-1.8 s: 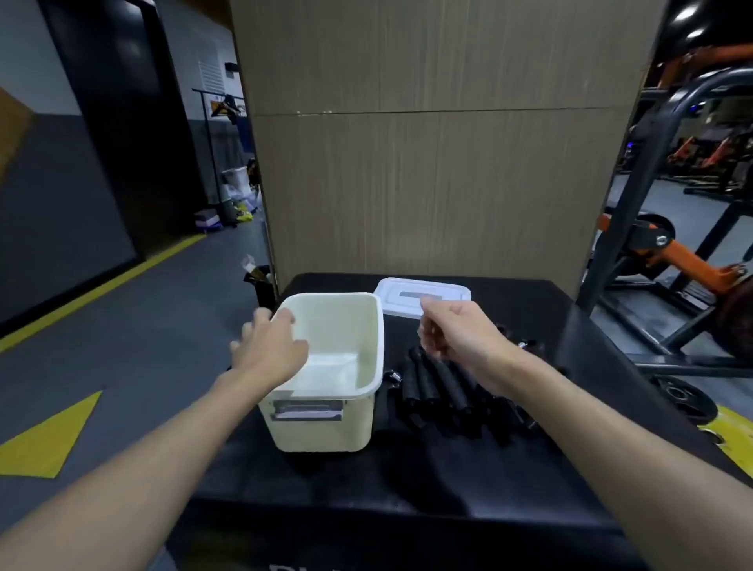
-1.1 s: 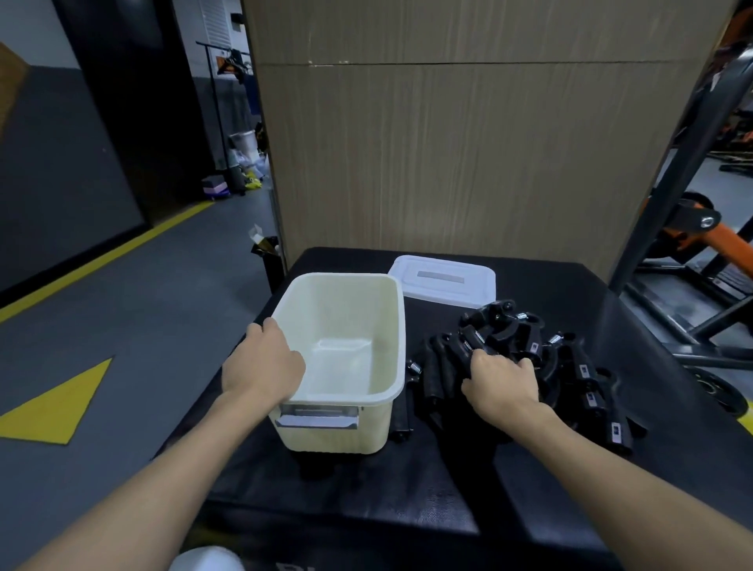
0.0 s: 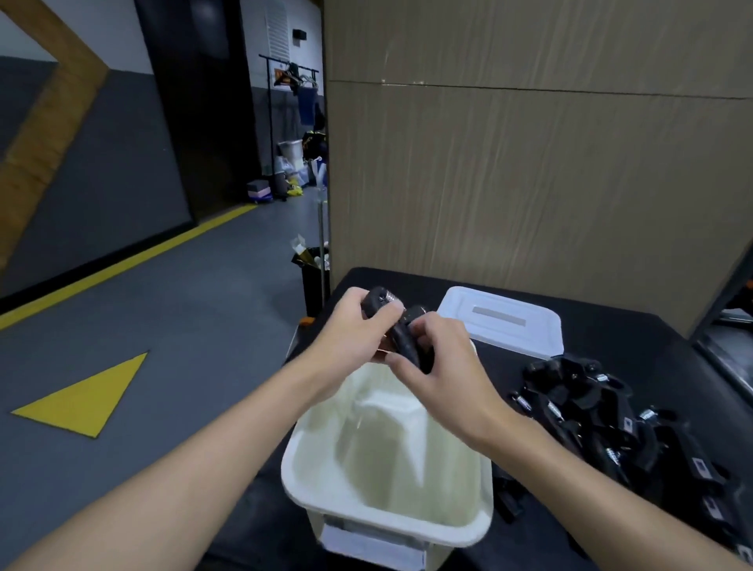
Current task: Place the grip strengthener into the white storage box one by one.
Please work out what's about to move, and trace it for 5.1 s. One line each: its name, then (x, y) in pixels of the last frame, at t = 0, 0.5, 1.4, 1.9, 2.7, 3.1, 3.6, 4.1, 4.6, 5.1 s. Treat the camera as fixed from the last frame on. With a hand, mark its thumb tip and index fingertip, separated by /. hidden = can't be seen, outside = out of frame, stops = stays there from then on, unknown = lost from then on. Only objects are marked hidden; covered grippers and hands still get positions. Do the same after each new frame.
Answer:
white storage box: (391, 453) (391, 453) (393, 438) (394, 438) (396, 438) (395, 440) (393, 436) stops
black grip strengthener: (398, 327) (386, 369) (398, 394) (397, 396) (397, 392) stops
left hand: (396, 303)/(390, 309) (364, 316)/(375, 313) (327, 391)/(334, 324) (323, 390)/(334, 324) (331, 394)/(347, 372) (323, 393)/(344, 369) (338, 411)/(346, 342) (337, 394)/(338, 344) (316, 397)/(336, 344) (318, 406)/(341, 346)
right hand: (392, 352)/(403, 345) (411, 344)/(401, 329) (410, 364)/(393, 351) (438, 374)/(423, 375) (435, 370)/(401, 366) (432, 364)/(423, 366) (464, 396)/(453, 362) (477, 454)/(494, 426) (485, 499)/(512, 482) (483, 491)/(510, 475)

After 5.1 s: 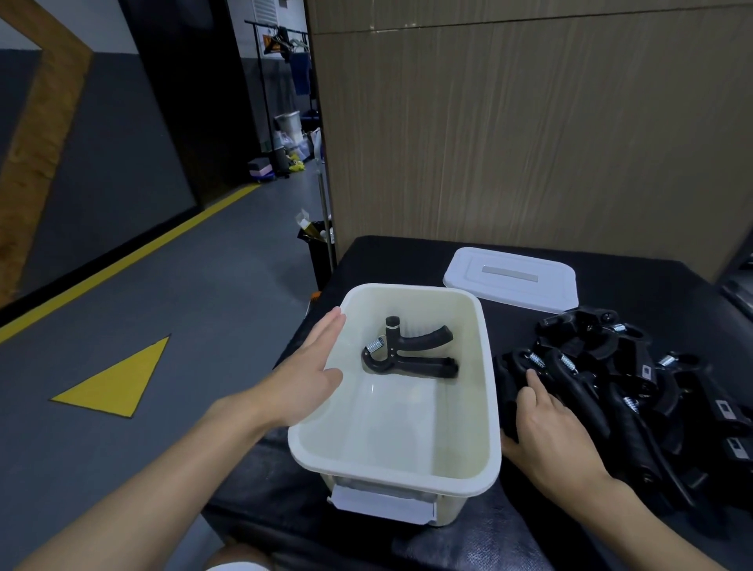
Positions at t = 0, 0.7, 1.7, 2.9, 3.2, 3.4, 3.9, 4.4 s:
black grip strengthener: (524, 384) (531, 383) (429, 310) (398, 359) stops
left hand: (327, 372)/(345, 313) (363, 479)/(337, 351) (367, 410)/(347, 332) (357, 460)/(331, 338) (360, 453)/(336, 340) stops
right hand: (498, 445)/(525, 429) (526, 405)/(536, 413) (400, 327)/(434, 222) (402, 351)/(395, 329) (401, 348)/(402, 323) (420, 342)/(419, 333) stops

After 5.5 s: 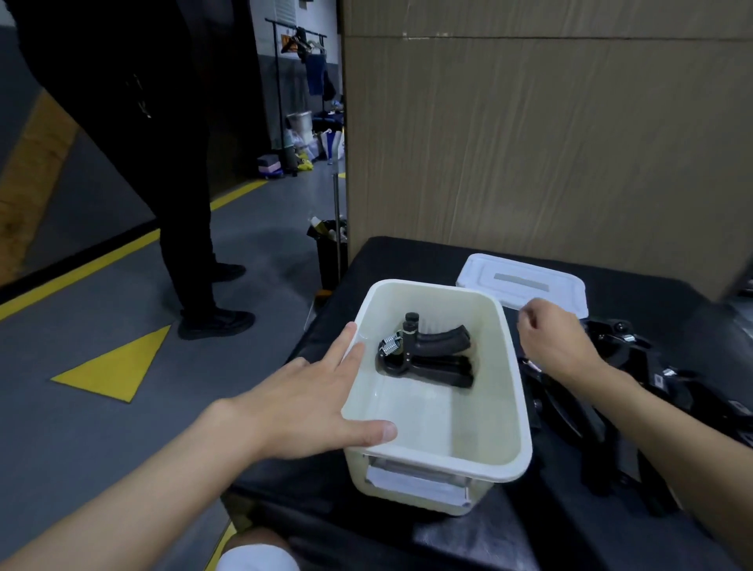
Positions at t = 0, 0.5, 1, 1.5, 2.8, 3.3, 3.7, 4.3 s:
black grip strengthener: (539, 394) (536, 389) (550, 352) (561, 302) (425, 359) (418, 366) stops
right hand: (527, 314)/(526, 330) (512, 390)/(537, 395) (540, 345)/(542, 364) (536, 287)/(560, 294) (410, 347)/(404, 331) (404, 353)/(396, 339) (418, 350)/(416, 324) (441, 350)/(436, 338)

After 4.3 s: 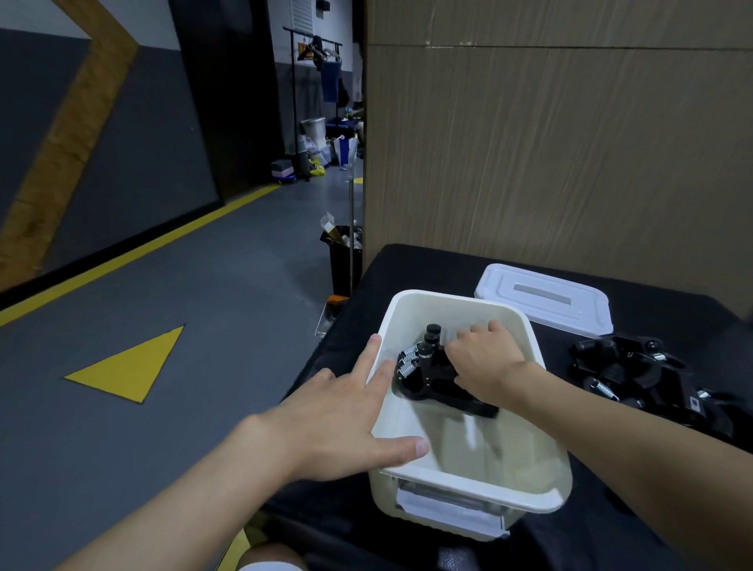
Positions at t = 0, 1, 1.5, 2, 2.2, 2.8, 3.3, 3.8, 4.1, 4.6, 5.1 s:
black grip strengthener: (571, 456) (571, 456) (571, 456) (563, 446) (561, 443) (565, 438) (596, 381) (518, 288) (453, 364) (443, 390) (444, 398)
left hand: (422, 448)/(397, 354) (424, 446)/(397, 354) (423, 467)/(396, 357) (426, 468)/(395, 360) stops
right hand: (464, 364)/(458, 351) (458, 368)/(465, 341) (556, 335)/(557, 344) (528, 449)/(560, 440) (530, 453)/(563, 436) (529, 440)/(562, 430) (602, 357)/(599, 355) (528, 248)/(527, 224) (451, 322)/(442, 311) (431, 363)/(430, 350) (461, 395)/(457, 353)

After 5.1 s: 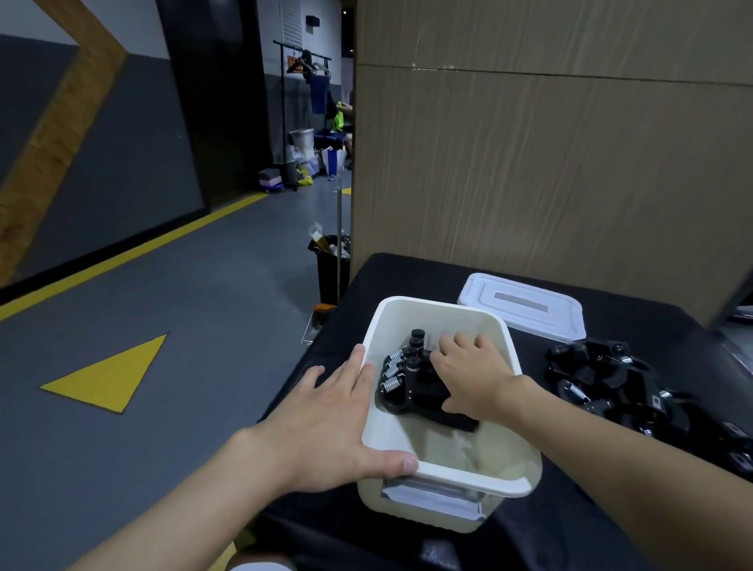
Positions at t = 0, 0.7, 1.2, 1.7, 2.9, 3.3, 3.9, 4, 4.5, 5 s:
white storage box: (444, 406) (443, 406) (443, 406) (443, 407) (471, 405) (470, 406) (473, 406) (474, 407) (465, 402) (461, 401)
black grip strengthener: hidden hidden hidden (576, 370) (597, 409) (610, 390) (577, 292) (523, 310) (452, 401) (439, 409)
left hand: (413, 461)/(376, 354) (413, 461)/(377, 356) (413, 460)/(377, 355) (413, 469)/(382, 355) (460, 465)/(402, 357) (463, 466)/(400, 354) (467, 466)/(402, 353) (467, 467)/(399, 351) stops
right hand: (443, 395)/(440, 356) (450, 382)/(443, 357) (427, 382)/(430, 348) (434, 381)/(434, 360) (570, 424)/(582, 406) (572, 386)/(596, 375) (515, 275)/(541, 248) (468, 296)/(495, 269) (436, 382)/(432, 367) (430, 379)/(418, 376)

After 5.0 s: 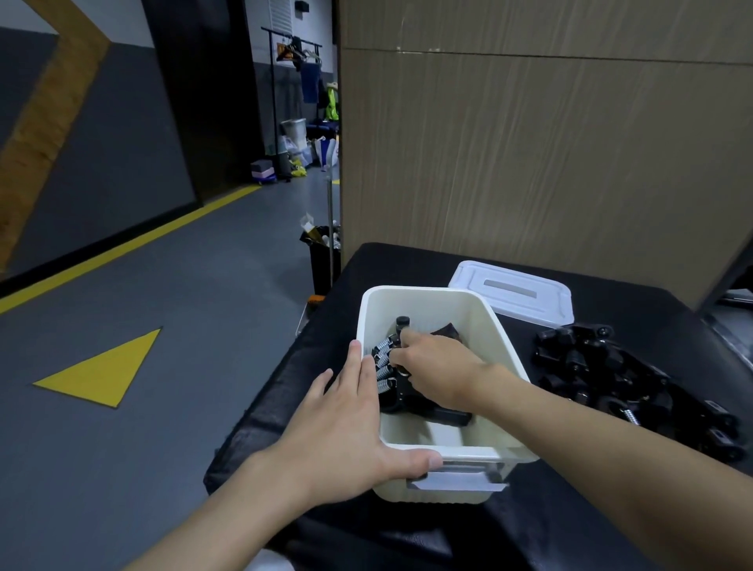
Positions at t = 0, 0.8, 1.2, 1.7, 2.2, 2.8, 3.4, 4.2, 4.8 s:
white storage box: (440, 386) (443, 386) (444, 387) (444, 387) (452, 391) (455, 391) (454, 395) (451, 394) (445, 391)
black grip strengthener: hidden hidden hidden (577, 413) (577, 413) (581, 432) (575, 437) (428, 367) (425, 405)
left hand: (439, 451)/(375, 338) (441, 452)/(374, 339) (441, 452)/(377, 339) (440, 451)/(376, 341) (448, 449)/(382, 340) (454, 451)/(390, 352) (454, 451)/(385, 346) (452, 454)/(379, 346) (446, 454)/(377, 347)
right hand: (414, 366)/(402, 363) (447, 384)/(442, 343) (448, 381)/(448, 348) (442, 386)/(446, 348) (562, 376)/(567, 392) (560, 440)/(565, 415) (575, 433)/(595, 418) (427, 332)/(414, 316) (407, 377)/(406, 372)

